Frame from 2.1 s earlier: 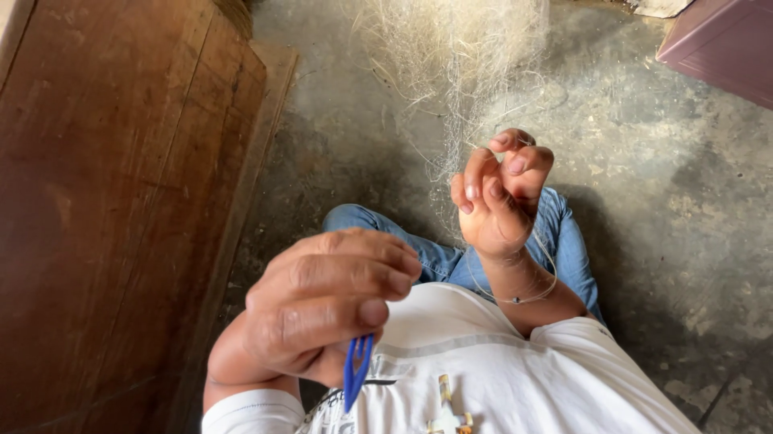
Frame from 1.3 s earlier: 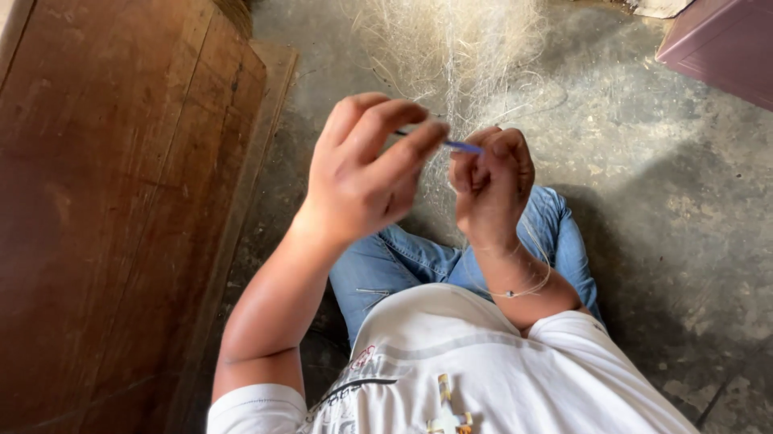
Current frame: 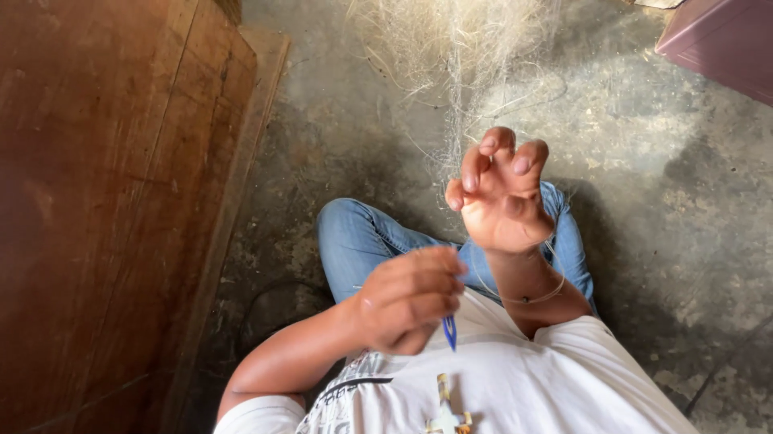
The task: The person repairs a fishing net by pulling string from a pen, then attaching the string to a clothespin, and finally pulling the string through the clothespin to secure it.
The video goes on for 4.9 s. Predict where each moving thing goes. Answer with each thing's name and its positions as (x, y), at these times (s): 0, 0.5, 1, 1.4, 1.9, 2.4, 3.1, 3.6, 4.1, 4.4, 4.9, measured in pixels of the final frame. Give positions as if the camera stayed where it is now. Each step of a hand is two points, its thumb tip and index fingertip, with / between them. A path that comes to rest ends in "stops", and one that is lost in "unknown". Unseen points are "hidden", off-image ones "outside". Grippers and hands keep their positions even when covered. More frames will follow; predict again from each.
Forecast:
blue netting needle: (448, 325) (426, 171) (429, 173) (438, 201) (510, 219) (720, 116) (521, 102) (474, 145) (574, 284) (537, 222) outside
translucent fishing net: (457, 66) (454, 60) (451, 65) (463, 67) (460, 70) (443, 24) (514, 43) (470, 63) (461, 67) (472, 68) (455, 39)
left hand: (437, 318)/(460, 306) (428, 182)/(432, 176) (431, 185)/(433, 182) (413, 200)/(427, 185) (490, 221)/(511, 193) (652, 159)/(669, 133) (519, 95)/(509, 86) (462, 130)/(454, 130) (538, 258)/(560, 258) (599, 305)/(581, 292) (742, 125)/(716, 117)
right hand: (510, 202)/(523, 172) (564, 186)/(537, 154) (589, 189)/(562, 157) (564, 212)/(561, 179) (531, 218)/(535, 183) (526, 177)/(523, 151) (532, 142)/(520, 144) (536, 158)/(523, 158) (542, 166)/(529, 163) (566, 172)/(558, 167) (539, 179)/(520, 188)

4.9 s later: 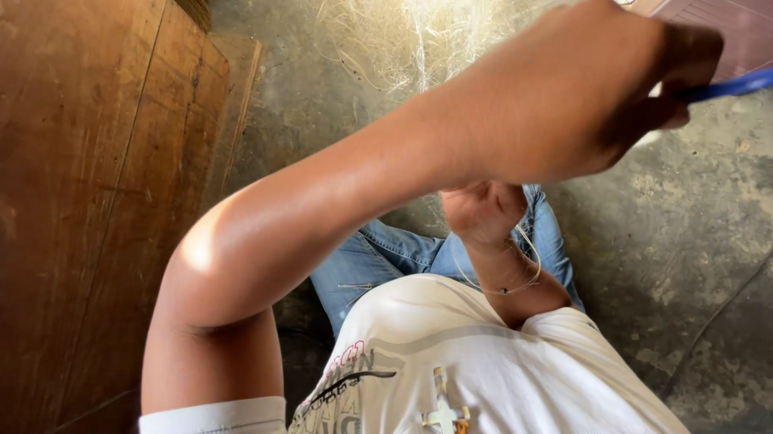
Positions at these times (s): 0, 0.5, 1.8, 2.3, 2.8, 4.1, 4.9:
blue netting needle: (719, 89) (699, 2) (456, 153) (470, 174) (519, 203) (512, 340) (470, 181)
translucent fishing net: (423, 42) (400, 39) (440, 77) (443, 68) (440, 69) (444, 70) (440, 61)
left hand: (684, 112)/(660, 105) (671, 27)/(657, 40) (436, 150)/(437, 142) (458, 167)/(457, 163) (491, 192)/(509, 184) (485, 307)/(496, 298) (450, 170)/(463, 163)
right hand: (512, 174)/(494, 183) (480, 173)/(486, 149) (518, 202)/(511, 157) (539, 201)/(509, 164) (523, 199)/(511, 163) (505, 197)/(498, 154) (517, 207)/(511, 167)

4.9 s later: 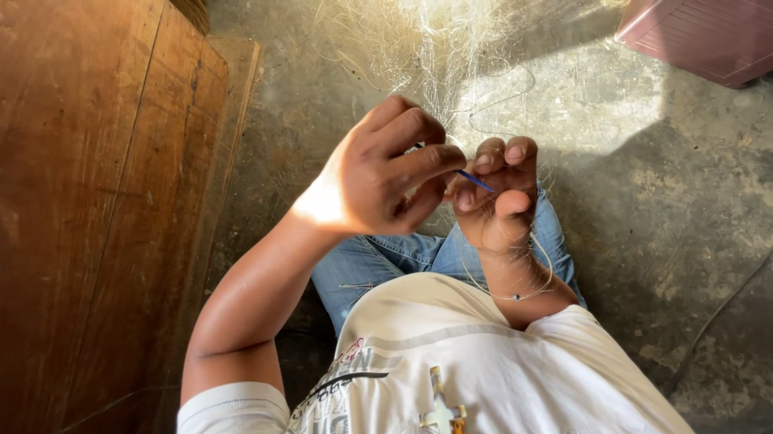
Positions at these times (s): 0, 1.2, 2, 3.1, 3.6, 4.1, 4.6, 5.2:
blue netting needle: (469, 177) (497, 286) (356, 134) (271, 179) (240, 170) (270, 156) (310, 151) (345, 145)
translucent fishing net: (437, 58) (443, 58) (437, 48) (377, 45) (353, 70) (372, 64) (399, 78) (425, 80)
left hand: (448, 166)/(461, 160) (494, 354)/(509, 351) (390, 155)/(382, 119) (305, 179)/(307, 176) (275, 168)/(279, 164) (303, 156)/(307, 152) (330, 147)/(343, 152) (373, 149)/(377, 149)
right hand: (516, 203)/(510, 163) (477, 193)/(501, 170) (511, 167)/(476, 139) (355, 85)/(321, 97) (388, 106)/(378, 103) (492, 151)/(435, 154) (545, 176)/(470, 166) (450, 211)/(480, 162)

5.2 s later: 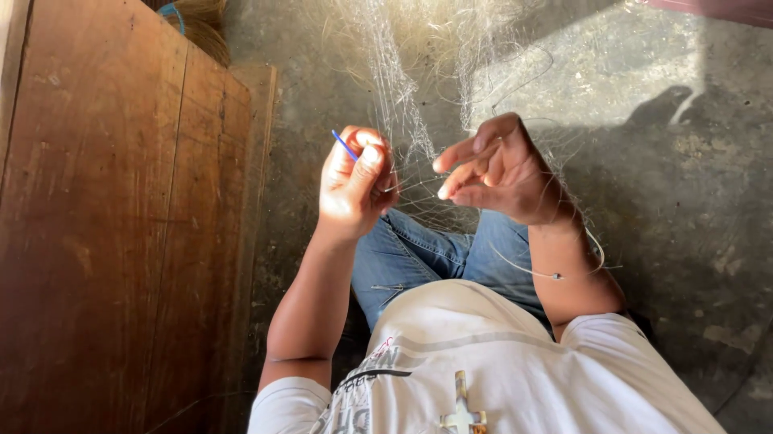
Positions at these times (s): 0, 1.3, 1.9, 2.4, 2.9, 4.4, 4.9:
blue netting needle: (348, 148) (351, 145) (365, 146) (332, 154) (469, 167) (465, 160) (457, 170)
translucent fishing net: (417, 75) (412, 65) (421, 35) (438, 30) (439, 20) (441, 19) (442, 26)
left hand: (375, 148)/(380, 148) (373, 142)/(381, 143) (384, 138)/(393, 130) (348, 131)/(349, 110) (489, 144)/(491, 129) (486, 160)/(476, 123) (439, 154)/(475, 131)
right hand: (459, 200)/(483, 147) (504, 173)/(495, 142) (526, 153)/(524, 130) (542, 149)/(546, 130) (537, 147)/(537, 131) (601, 152)/(503, 127) (502, 147)/(519, 125)

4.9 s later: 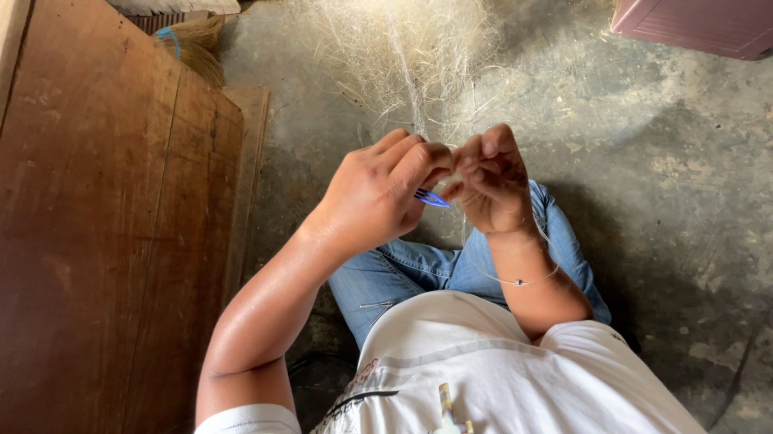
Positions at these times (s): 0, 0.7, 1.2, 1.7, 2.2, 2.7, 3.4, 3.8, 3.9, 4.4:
blue netting needle: (429, 198) (431, 196) (438, 185) (436, 170) (431, 227) (388, 203) (428, 272) (427, 233) (411, 238) (379, 231)
translucent fishing net: (413, 66) (412, 70) (415, 63) (413, 59) (419, 78) (422, 79) (421, 84) (417, 83) (419, 80) (425, 74)
left hand: (412, 183)/(443, 163) (463, 198)/(459, 167) (458, 180)/(470, 152) (447, 150)/(460, 147) (443, 215)/(449, 211) (421, 196)/(421, 203) (456, 246)/(442, 239) (466, 223)/(466, 228) (455, 236)/(452, 243) (427, 220)/(426, 216)
right hand: (473, 175)/(489, 155) (590, 176)/(492, 136) (598, 192)/(493, 153) (612, 202)/(481, 149) (608, 214)/(488, 180) (595, 240)/(473, 232) (616, 198)/(498, 190) (617, 208)/(500, 181) (628, 187)/(521, 148) (631, 166)/(518, 141)

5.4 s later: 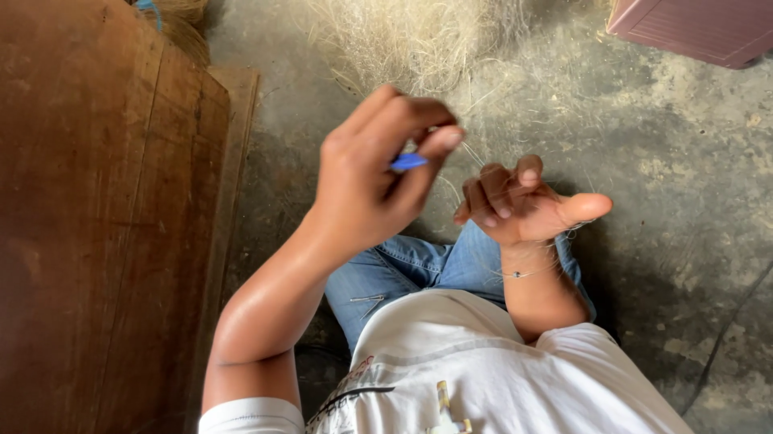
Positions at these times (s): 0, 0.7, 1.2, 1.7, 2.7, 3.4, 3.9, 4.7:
blue netting needle: (407, 162) (350, 171) (330, 174) (329, 175) (296, 176) (299, 181) (293, 187) (300, 190)
translucent fishing net: (420, 46) (399, 62) (392, 64) (397, 64) (384, 56) (385, 63) (379, 67) (386, 65)
left hand: (452, 134)/(450, 137) (402, 161)/(400, 160) (378, 169)/(376, 166) (377, 172)/(373, 168) (348, 179)/(334, 168) (345, 192)/(336, 180) stops
right hand: (605, 203)/(529, 185) (495, 170)/(480, 171) (491, 165)/(482, 155) (484, 197)/(474, 220) (481, 201)/(420, 155) (471, 150)/(456, 165) (477, 170)/(403, 138) (435, 197)/(426, 200)

